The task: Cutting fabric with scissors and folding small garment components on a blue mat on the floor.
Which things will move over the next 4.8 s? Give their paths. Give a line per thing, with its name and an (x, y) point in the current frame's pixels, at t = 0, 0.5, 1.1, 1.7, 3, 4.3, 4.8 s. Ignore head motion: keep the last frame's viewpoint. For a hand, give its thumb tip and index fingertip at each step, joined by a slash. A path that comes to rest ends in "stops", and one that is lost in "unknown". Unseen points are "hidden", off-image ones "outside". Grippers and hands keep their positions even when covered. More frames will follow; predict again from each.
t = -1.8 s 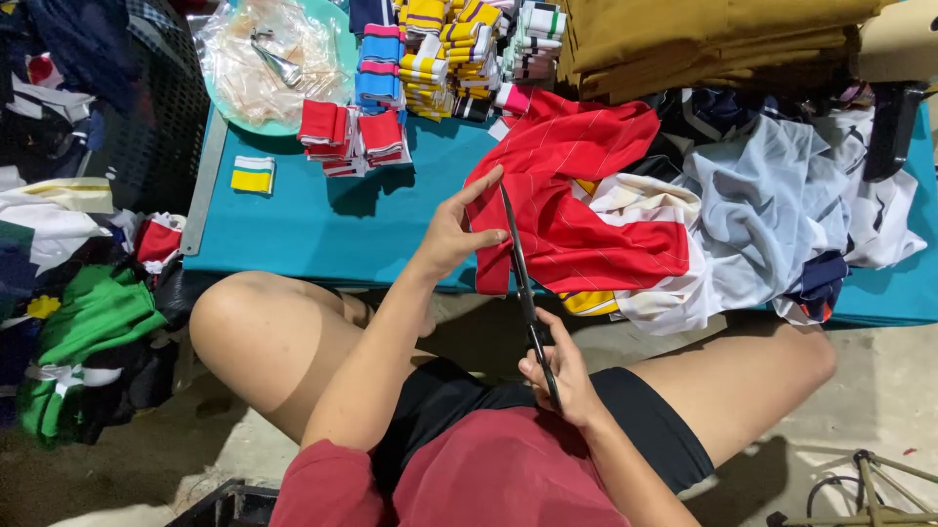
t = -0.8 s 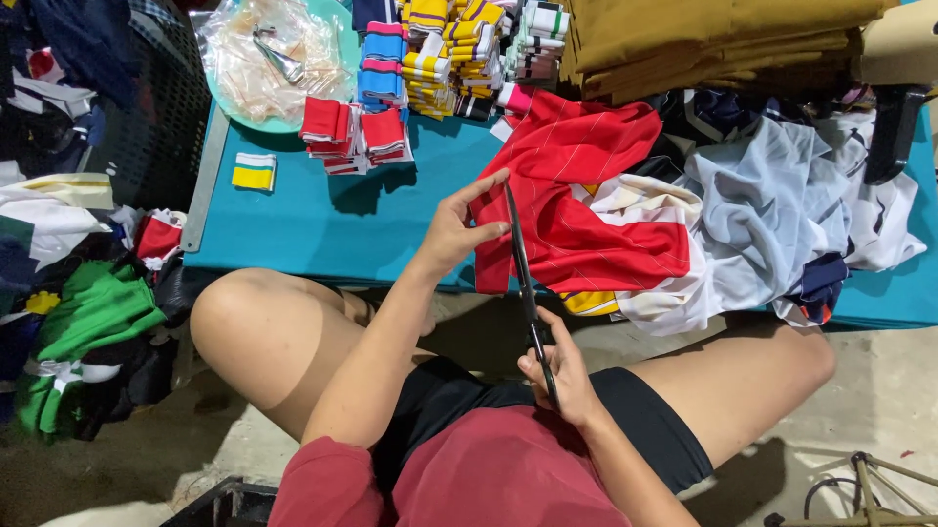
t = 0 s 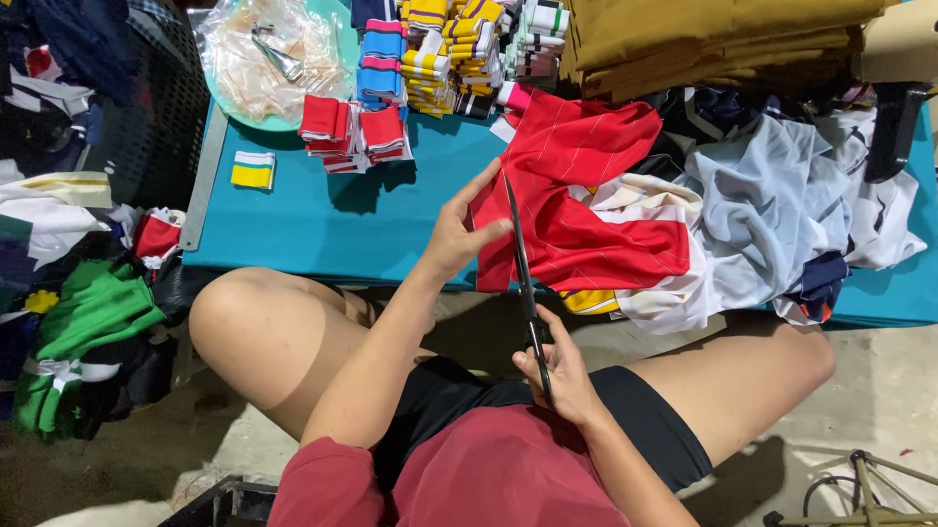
large black tailor's scissors: (528, 297) (528, 294) (531, 291) (530, 288) (578, 313) (716, 200) (716, 200)
left hand: (516, 224)/(499, 160) (519, 229)/(498, 158) (523, 236)/(497, 160) (518, 226)/(492, 156) (451, 184)/(459, 172) (460, 208)/(498, 186) (514, 206)/(520, 187)
right hand: (513, 356)/(528, 309) (518, 352)/(529, 304) (514, 351)/(532, 303) (517, 349)/(532, 300) (589, 378)/(590, 311) (599, 249)/(595, 222) (692, 205)/(675, 189)

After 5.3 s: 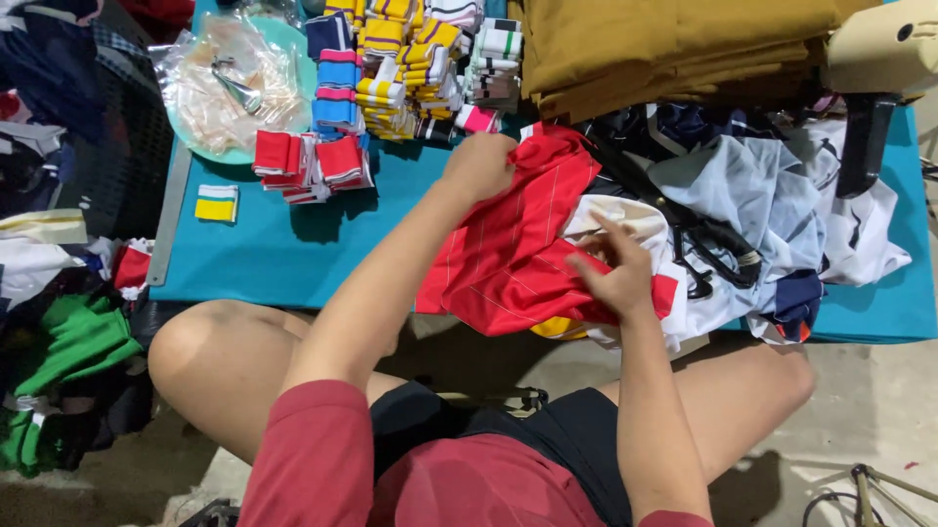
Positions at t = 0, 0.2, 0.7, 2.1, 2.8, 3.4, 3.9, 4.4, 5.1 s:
red pinstriped fabric: (525, 242) (523, 229) (534, 207) (519, 212) (529, 207) (533, 212) (529, 210) (525, 202) (537, 213)
left hand: (512, 171)/(514, 159) (462, 145)/(462, 152) (502, 259)/(500, 244) (520, 354)/(527, 313) (466, 280)/(461, 276) (466, 273)/(454, 264) (470, 278)/(455, 271) (447, 231)/(443, 237) (462, 267)/(468, 247)
right hand: (564, 259)/(590, 213) (595, 243)/(588, 233) (617, 227)/(612, 216) (496, 302)/(556, 245) (499, 430)/(500, 373) (601, 350)/(615, 288) (602, 268)/(582, 222) (583, 242)/(571, 232) (652, 192)/(661, 159)

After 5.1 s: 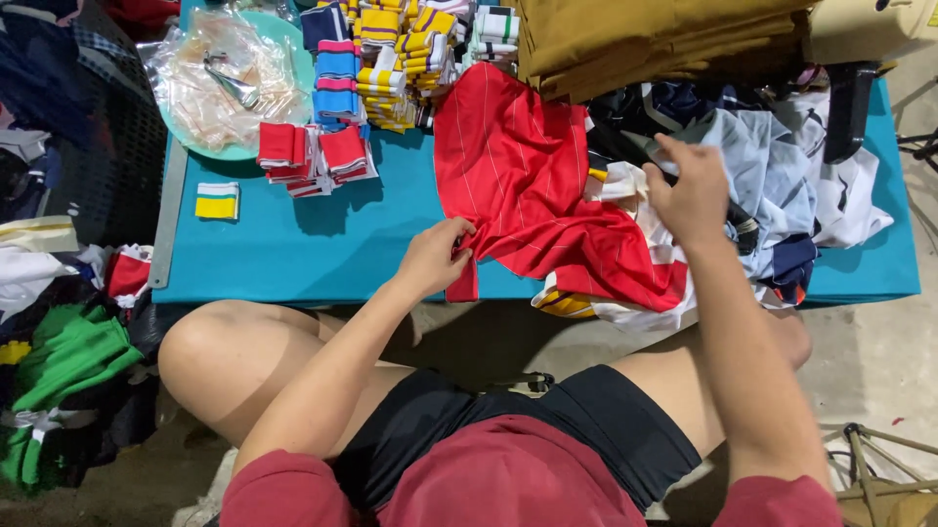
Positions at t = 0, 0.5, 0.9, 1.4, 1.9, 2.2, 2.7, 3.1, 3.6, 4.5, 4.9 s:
large black tailor's scissors: (683, 202) (672, 165) (679, 164) (492, 259) (487, 253) (503, 269) (453, 272) (468, 268) (588, 183) (613, 189) (611, 188)
left hand: (468, 252)/(472, 232) (473, 247)/(477, 230) (484, 240)/(466, 211) (504, 331)/(515, 325) (491, 323)/(488, 319) (470, 244)/(490, 238) (466, 227)/(465, 241) (509, 263)/(488, 256) (475, 287)/(482, 279) (465, 250)/(456, 229) (468, 222)/(450, 187)
right hand: (647, 170)/(656, 137) (634, 171)/(651, 153) (668, 178)/(680, 157) (477, 275)/(495, 220) (530, 276)/(523, 288) (551, 293)/(534, 290) (486, 317)/(484, 284) (487, 360)/(475, 299) (576, 256)/(597, 196) (583, 239)/(627, 209) (583, 240)/(626, 209)

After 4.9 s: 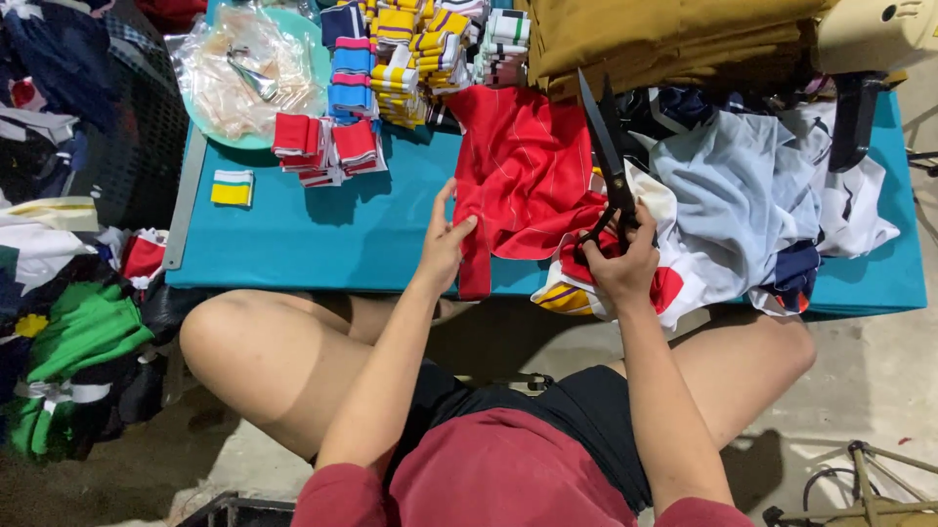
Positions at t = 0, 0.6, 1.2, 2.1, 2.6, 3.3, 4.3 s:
large black tailor's scissors: (616, 183) (615, 179) (607, 184) (607, 268) (553, 318) (536, 328) (524, 313)
red pinstriped fabric: (535, 183) (532, 184) (532, 185) (547, 195) stops
left hand: (474, 213)/(458, 178) (487, 230)/(506, 217) (494, 252)/(502, 224) (485, 267)/(517, 271) (485, 224)/(503, 210) (511, 244)/(507, 194) (510, 275)/(500, 197)
right hand: (587, 236)/(631, 206) (582, 233)/(630, 201) (576, 239)/(623, 206) (582, 320)/(597, 284) (576, 378)/(556, 336) (564, 399)/(541, 354) (534, 382)/(524, 337)

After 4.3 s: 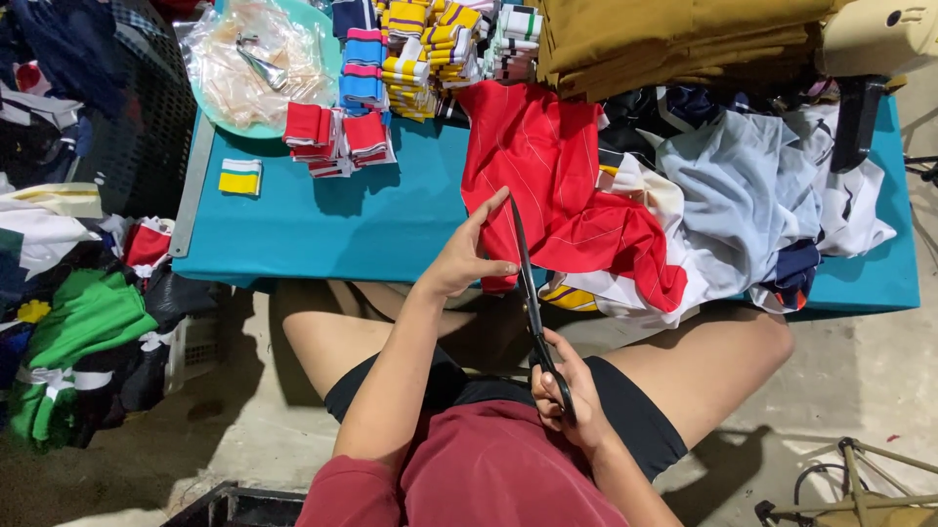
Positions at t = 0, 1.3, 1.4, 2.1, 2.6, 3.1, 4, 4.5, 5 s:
left hand: (520, 269)/(510, 193) (519, 263)/(510, 190) (519, 264)/(510, 190) (514, 245)/(512, 190) (520, 262)/(509, 186) (519, 267)/(506, 186) (516, 260)/(508, 185) (505, 230)/(507, 187) (502, 222)/(502, 190)
right hand: (544, 374)/(531, 331) (531, 375)/(530, 331) stops

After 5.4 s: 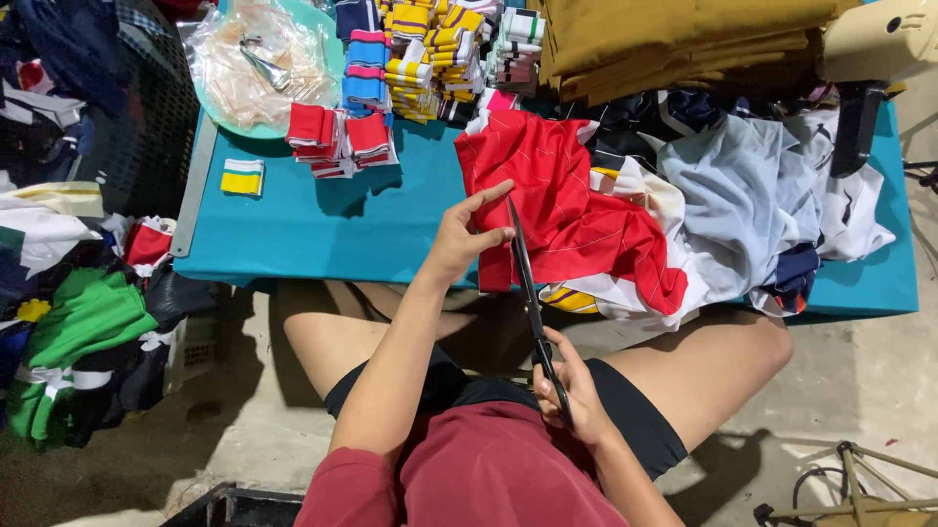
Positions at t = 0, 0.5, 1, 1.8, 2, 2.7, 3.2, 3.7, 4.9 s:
left hand: (514, 232)/(512, 185) (520, 250)/(511, 179) (520, 254)/(508, 177) (516, 240)/(508, 178) (519, 248)/(508, 177) (509, 226)/(508, 181) (518, 248)/(509, 179) (512, 230)/(512, 183) (512, 241)/(508, 183)

